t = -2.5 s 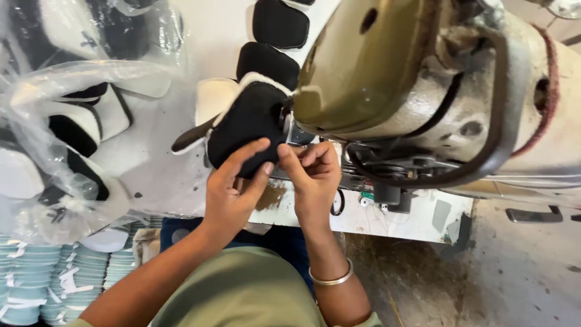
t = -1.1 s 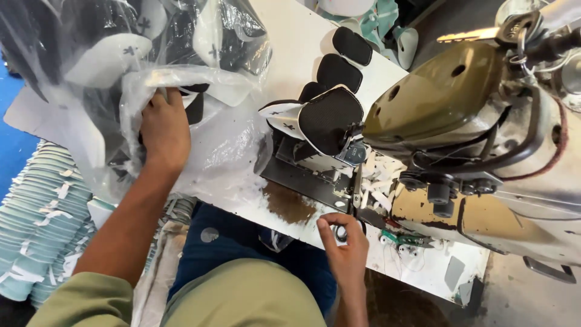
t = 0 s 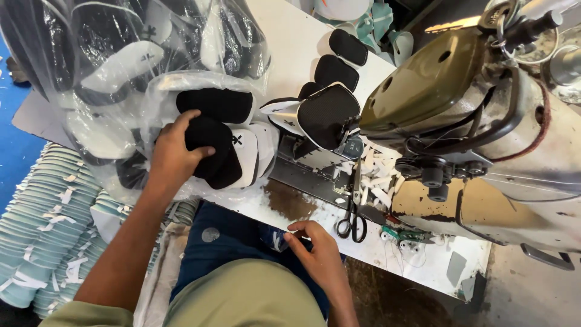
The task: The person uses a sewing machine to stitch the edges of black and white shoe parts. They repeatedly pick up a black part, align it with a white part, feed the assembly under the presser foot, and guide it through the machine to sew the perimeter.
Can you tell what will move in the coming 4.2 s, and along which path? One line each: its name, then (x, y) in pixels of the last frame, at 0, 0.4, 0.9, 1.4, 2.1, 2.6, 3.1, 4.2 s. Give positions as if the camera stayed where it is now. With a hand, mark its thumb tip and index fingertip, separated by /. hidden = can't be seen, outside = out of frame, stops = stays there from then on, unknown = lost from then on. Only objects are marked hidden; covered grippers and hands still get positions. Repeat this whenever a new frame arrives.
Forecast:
black and white padded shoe tongue: (209, 145) (260, 184) (294, 210) (322, 184) (332, 144) (338, 133) (315, 134) (328, 143)
left hand: (212, 151)/(196, 113) (255, 175)/(250, 157) (298, 237)/(311, 209) (338, 214)/(337, 169) (344, 177)/(352, 139) (338, 164)/(360, 123) (337, 167)/(330, 132) (337, 175)/(338, 153)
right hand: (288, 236)/(293, 229) (296, 229)/(295, 210) (310, 235)/(314, 218) (340, 177)/(346, 175) (348, 172)/(364, 177) (345, 169)/(360, 179) (355, 160)/(364, 176) (353, 163)/(368, 180)

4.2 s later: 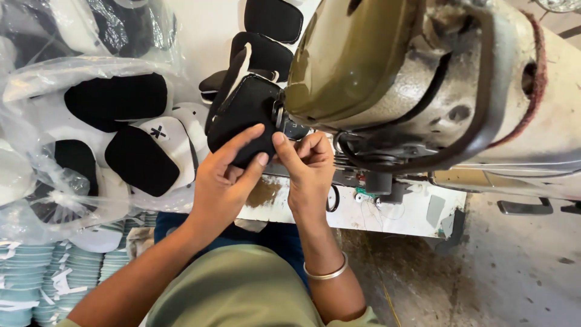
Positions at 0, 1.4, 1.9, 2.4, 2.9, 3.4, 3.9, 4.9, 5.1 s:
black and white padded shoe tongue: (245, 120) (250, 86) (250, 86) (250, 86) (250, 86) (250, 86) hidden hidden hidden
black and white padded shoe tongue: (116, 97) (95, 155) (207, 187) (223, 204) (250, 177) (241, 129) (243, 120) (224, 112) (220, 113)
left hand: (263, 160)/(260, 131) (22, 161)/(3, 150) (190, 217)/(197, 194) (233, 240)/(240, 215) (271, 215)/(261, 168) (250, 170)/(259, 117) (241, 163)/(258, 112) (221, 134)/(209, 109) (217, 141)/(208, 119)
right hand: (281, 140)/(304, 156) (240, 212)/(257, 193) (240, 222)/(251, 194) (250, 237)/(265, 218) (279, 158)/(278, 154) (277, 142)/(296, 149) (270, 152)/(293, 161) (273, 144)/(299, 156) (279, 137)/(302, 154)

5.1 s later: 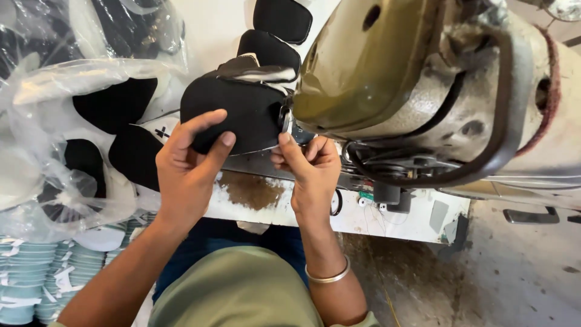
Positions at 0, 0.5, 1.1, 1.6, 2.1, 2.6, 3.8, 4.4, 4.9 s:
black and white padded shoe tongue: (232, 114) (245, 133) (253, 97) (268, 76) stops
black and white padded shoe tongue: (136, 156) (136, 156) (136, 156) (136, 156) (153, 170) (215, 185) (215, 206) (221, 207) (236, 210)
left hand: (228, 140)/(221, 119) (262, 172)/(259, 153) (270, 144)/(269, 113) (188, 155)/(155, 126) (125, 184)/(85, 149) (201, 220)/(210, 192) (201, 242)/(213, 206) (218, 254)/(224, 212) (233, 268)/(241, 225)
right hand: (289, 138)/(311, 155) (289, 141)/(311, 156) (470, 194)/(500, 211) (447, 185)/(463, 195) (236, 216)/(252, 182) (236, 223)/(240, 199) (328, 161)/(365, 145) (243, 250)/(247, 242) (257, 235)/(255, 211)

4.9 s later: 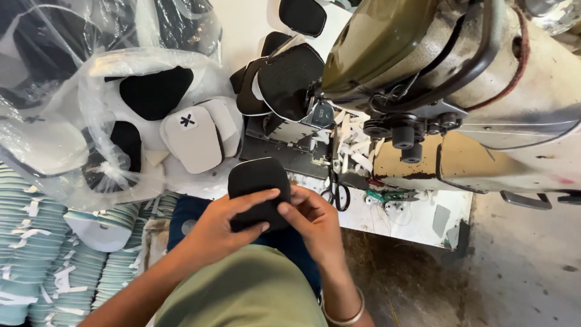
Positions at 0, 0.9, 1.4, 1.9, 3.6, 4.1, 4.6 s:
black and white padded shoe tongue: (260, 193) (276, 140) (278, 125) (281, 100) (284, 71) (306, 58) (312, 32)
left hand: (264, 229)/(274, 191) (294, 157)/(295, 112) (286, 147)/(299, 106) (290, 119)/(307, 85) (305, 73)/(306, 77) (324, 68)/(313, 83) (323, 36)/(321, 45)
right hand: (284, 206)/(282, 187) (307, 133)/(322, 148) (301, 147)/(316, 152) (308, 127)/(324, 144) outside (335, 97)/(329, 91) (325, 54)/(326, 46)

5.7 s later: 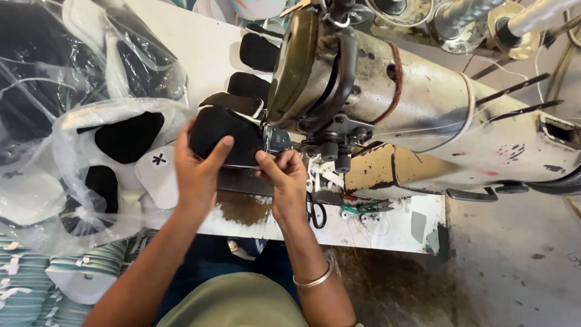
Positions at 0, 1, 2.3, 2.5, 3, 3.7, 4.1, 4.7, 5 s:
black and white padded shoe tongue: (227, 136) (234, 160) (237, 123) stops
black and white padded shoe tongue: (128, 136) (128, 136) (109, 142) (122, 141) (184, 206) (209, 210) (231, 209) (235, 159) (235, 152)
left hand: (226, 138)/(207, 119) (243, 182)/(243, 174) (132, 151)/(105, 127) (130, 156)/(80, 132) (162, 198)/(141, 162) (218, 232)/(223, 214) (246, 233)/(247, 205) (244, 185)/(244, 148) (241, 180)/(246, 142)
right hand: (263, 154)/(282, 165) (266, 156)/(283, 169) (417, 197)/(442, 207) (326, 200)/(340, 198) (229, 227)/(239, 204) (240, 239)/(254, 229) (266, 206)/(266, 198) (262, 167)/(281, 173) (261, 174)/(279, 177)

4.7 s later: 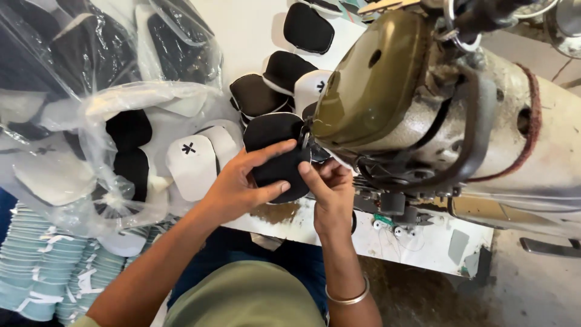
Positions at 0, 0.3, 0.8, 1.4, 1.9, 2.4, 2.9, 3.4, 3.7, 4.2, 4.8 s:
black and white padded shoe tongue: (276, 156) (277, 148) (289, 126) (263, 123) (266, 129) (273, 154) (281, 140) (289, 114) (279, 115) (281, 110) (281, 110)
black and white shoe tongue with star logo: (192, 166) (192, 166) (192, 166) (192, 166) (192, 166) (192, 166) (192, 166) (192, 166) (192, 166) (194, 152) (244, 188)
left hand: (283, 186)/(287, 142) (280, 182)/(290, 137) (284, 159)/(308, 113) (288, 164)/(276, 118) (261, 150)/(249, 123) (284, 189)/(282, 179) (295, 180)/(295, 160) (295, 145)/(299, 124) (269, 166)/(269, 138) (191, 174)/(152, 144) (239, 243)/(233, 215)
right hand: (305, 165)/(326, 174) (302, 173)/(322, 178) (306, 165)/(325, 174) (312, 156)/(329, 170) (313, 154)/(332, 171) (312, 158)/(331, 173) (314, 161)/(331, 175) (507, 219)/(529, 241) (506, 223)/(526, 237) (266, 225)/(274, 200) (261, 217)/(258, 198)

